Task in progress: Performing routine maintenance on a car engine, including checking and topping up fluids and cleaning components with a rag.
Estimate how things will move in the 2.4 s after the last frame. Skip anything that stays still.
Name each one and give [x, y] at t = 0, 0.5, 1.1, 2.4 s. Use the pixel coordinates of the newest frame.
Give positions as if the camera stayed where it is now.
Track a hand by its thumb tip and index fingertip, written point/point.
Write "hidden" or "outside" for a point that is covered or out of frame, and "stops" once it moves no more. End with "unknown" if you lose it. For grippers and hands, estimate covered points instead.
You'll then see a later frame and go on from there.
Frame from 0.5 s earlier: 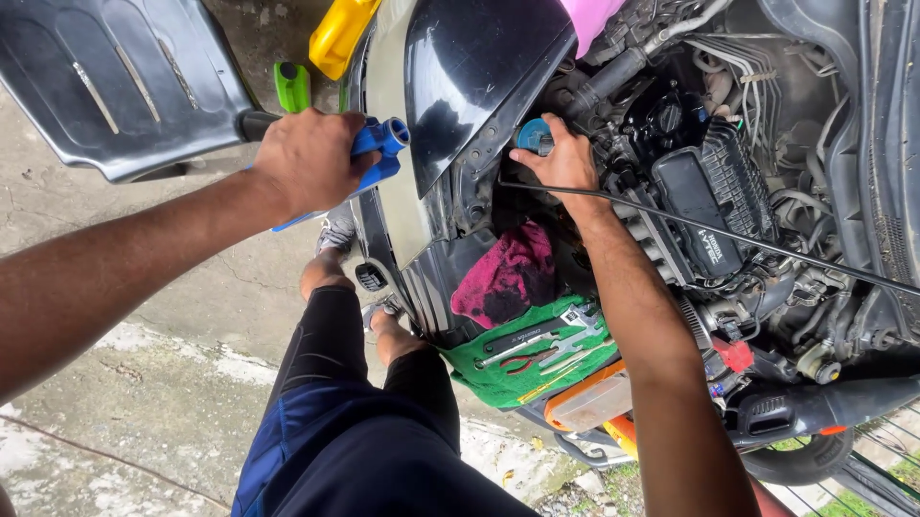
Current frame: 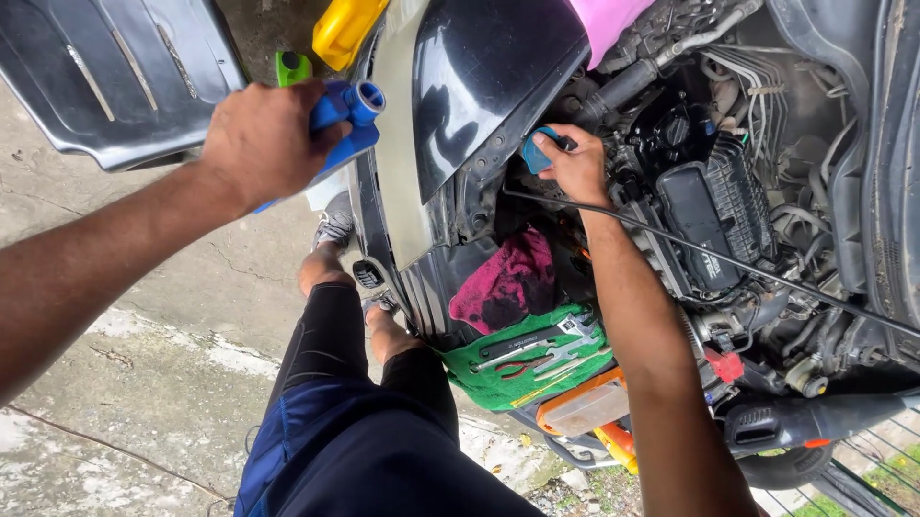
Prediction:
blue plastic bottle: [331, 132] [215, 31] [158, 2] outside
left hand: [345, 128]/[311, 123] outside outside [74, 63]/[117, 93]
right hand: [535, 136]/[542, 129] [550, 142]/[559, 129] [406, 114]/[393, 79] [197, 143]/[225, 87]

